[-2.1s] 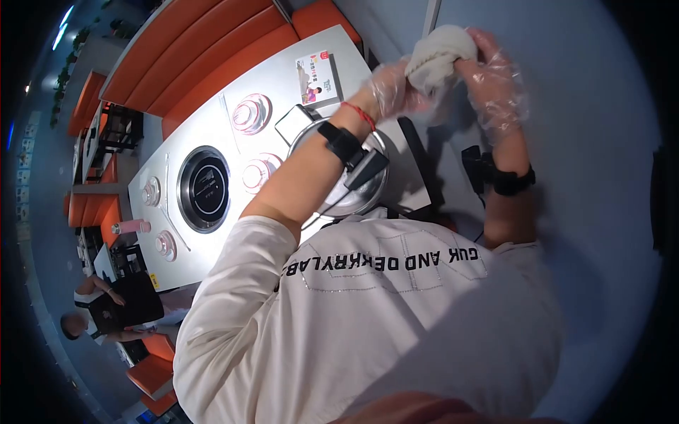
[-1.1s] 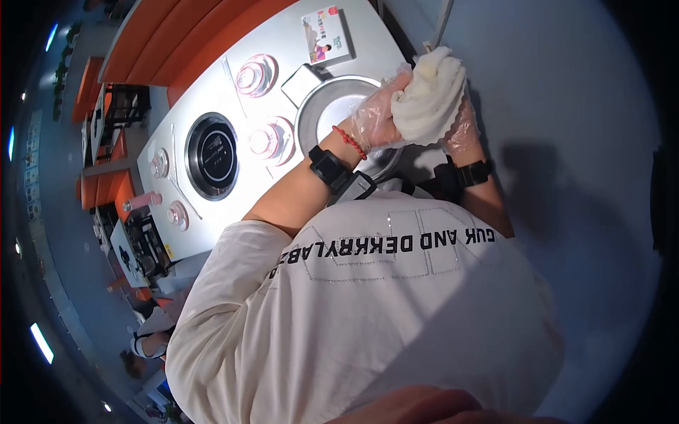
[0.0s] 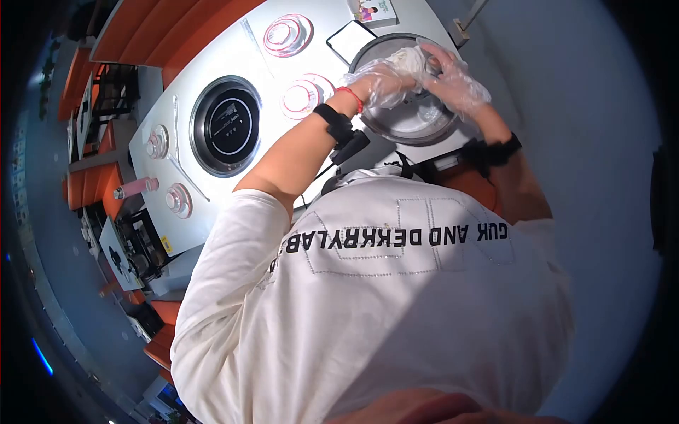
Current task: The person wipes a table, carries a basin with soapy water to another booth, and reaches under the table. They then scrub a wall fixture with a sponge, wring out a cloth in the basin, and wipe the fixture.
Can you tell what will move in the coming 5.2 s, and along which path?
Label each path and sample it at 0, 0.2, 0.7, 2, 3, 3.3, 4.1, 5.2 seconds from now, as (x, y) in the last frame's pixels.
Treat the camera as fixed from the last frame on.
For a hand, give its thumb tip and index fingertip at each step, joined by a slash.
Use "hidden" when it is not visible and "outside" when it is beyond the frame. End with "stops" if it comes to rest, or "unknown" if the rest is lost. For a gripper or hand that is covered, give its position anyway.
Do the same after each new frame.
white cleaning cloth: (407, 64) (395, 97) (428, 89) (420, 76) (430, 81) (430, 79) (418, 70) (420, 85)
left hand: (412, 86)/(407, 85) (412, 97)/(422, 97) (430, 116)/(430, 98) (418, 96)/(407, 83) (431, 97)/(426, 83) (425, 86)/(423, 68) (412, 91)/(403, 80) (413, 93)/(412, 79)
right hand: (421, 79)/(421, 48) (425, 96)/(411, 61) (436, 87)/(424, 71) (426, 94)/(429, 61) (424, 92)/(422, 69) (420, 87)/(418, 71) (432, 91)/(437, 58) (412, 87)/(412, 78)

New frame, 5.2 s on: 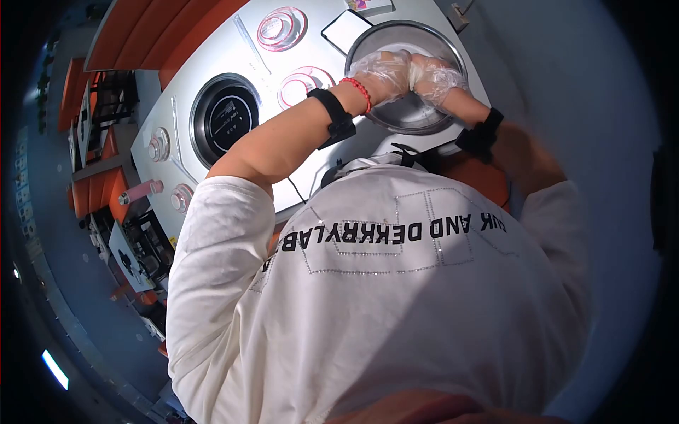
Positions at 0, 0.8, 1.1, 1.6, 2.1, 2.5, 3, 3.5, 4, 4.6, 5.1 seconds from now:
white cleaning cloth: (414, 74) (414, 71) (411, 60) (398, 101) (419, 75) (422, 77) (419, 65) (422, 50) (478, 67) (502, 62) (510, 89)
left hand: (407, 82)/(405, 68) (403, 76)/(407, 59) (400, 83)/(397, 68) (411, 106)/(415, 116) (405, 85)/(405, 72) (407, 70)/(410, 51) (406, 70)/(402, 49) (431, 84)/(430, 86) (465, 79)/(467, 76) (457, 38)/(449, 46) (453, 28)/(444, 37)
right hand: (406, 77)/(405, 67) (411, 91)/(409, 82) (416, 78)/(421, 47) (418, 89)/(392, 64) (409, 76)/(409, 65) (409, 79)/(409, 62) (422, 89)/(417, 77) (433, 71)/(432, 55) (489, 82)/(483, 61) (507, 54)/(498, 48) (510, 86)/(504, 82)

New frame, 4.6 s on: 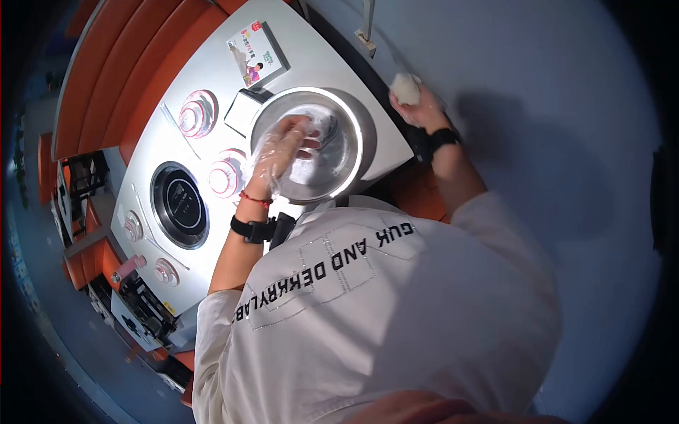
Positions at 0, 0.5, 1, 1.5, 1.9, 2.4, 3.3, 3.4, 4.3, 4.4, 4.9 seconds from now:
white cleaning cloth: (405, 89) (431, 104) (455, 85) (455, 106) (456, 58) (419, 12) (381, 50) (378, 57) (382, 92) (379, 82) (419, 124)
left hand: (309, 121)/(314, 122) (301, 114)/(307, 116) (287, 134)/(294, 131) (269, 145)/(279, 137) (286, 141)/(296, 134) (288, 142)/(295, 137) (288, 126)/(292, 125) (302, 121)/(304, 116) (358, 93)/(354, 77) (355, 91)/(354, 72) (363, 85)/(363, 73)
right hand: (409, 78)/(398, 76) (430, 102)/(424, 99) (467, 82)/(454, 74) (461, 99)/(451, 92) (471, 56)/(455, 45) (428, 13)/(412, 7) (388, 50)/(377, 43) (382, 65)/(379, 49) (402, 90)/(411, 59) (402, 81)/(404, 59) (459, 71)/(442, 67)

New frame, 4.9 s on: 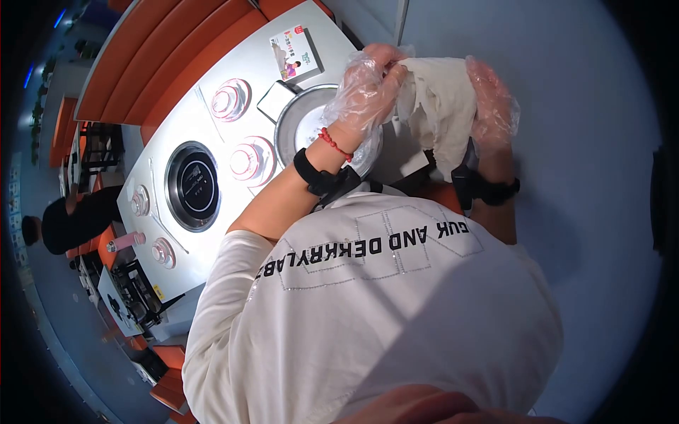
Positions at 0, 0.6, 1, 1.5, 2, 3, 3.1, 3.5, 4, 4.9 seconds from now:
white cleaning cloth: (441, 106) (403, 88) (417, 91) (447, 95) (454, 62) (397, 63) (380, 80) (386, 52) (416, 34) (452, 89)
left hand: (398, 69)/(399, 61) (399, 63)/(392, 62) (403, 56)/(395, 53) (392, 53)/(388, 58) (415, 69)/(414, 78) (382, 76)/(389, 69) (334, 50)/(340, 43) outside (336, 9)/(336, 1) (454, 65)/(442, 70)
right hand: (474, 63)/(461, 63) (418, 89)/(436, 68) (440, 75)/(433, 64) (484, 54)/(459, 47) (506, 28)/(474, 12) (448, 60)/(434, 55) (471, 64)/(462, 70) (510, 22)/(498, 4) (509, 20)/(488, 8) (461, 45)/(453, 47)

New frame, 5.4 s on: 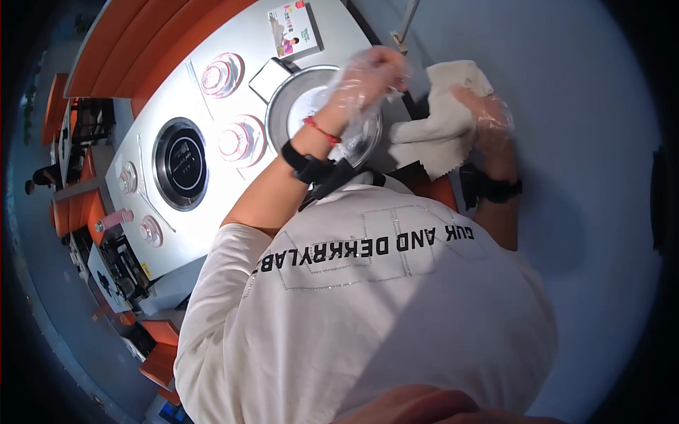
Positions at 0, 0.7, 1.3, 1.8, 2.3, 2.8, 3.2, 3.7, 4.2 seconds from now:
white cleaning cloth: (448, 117) (400, 63) (394, 54) (392, 51) (397, 60) (396, 60) (408, 82) (393, 55) (399, 68)
left hand: (403, 62)/(401, 65) (263, 160)/(267, 166) (284, 178)/(284, 177) (280, 177)/(281, 172) (280, 179)/(280, 174) (282, 176)/(281, 170) (279, 174)/(280, 173) (281, 175)/(281, 172) (280, 173)/(279, 166)
right hand: (453, 92)/(450, 80) (399, 57)/(401, 52) (394, 53)/(397, 52) (391, 46)/(397, 47) (394, 50)/(395, 55) (396, 46)/(400, 51) (405, 77)/(406, 73) (391, 48)/(396, 48) (400, 49)/(403, 61)

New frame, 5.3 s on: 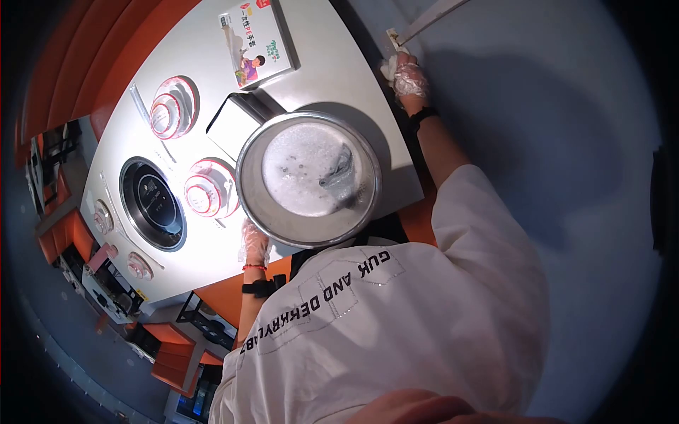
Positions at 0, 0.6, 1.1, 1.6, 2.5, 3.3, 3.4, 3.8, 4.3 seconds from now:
white cleaning cloth: (393, 69) (395, 64) (402, 93) (415, 89) (454, 134) (490, 207) (497, 214) (495, 232) (470, 185)
left hand: (265, 220)/(265, 216) (268, 222)/(266, 216) (264, 221)/(262, 212) (260, 224)/(262, 223) (306, 236)/(304, 219) (457, 218)/(449, 204) (447, 214)/(440, 204) (471, 239)/(473, 198) (457, 216)/(460, 175)
right hand: (385, 64)/(396, 56) (396, 58)/(403, 56) (401, 83)/(404, 82) (429, 94)/(421, 76) (495, 124)/(483, 103) (524, 201)/(521, 182) (528, 209)/(528, 189) (526, 232)/(527, 211) (477, 234)/(499, 199)

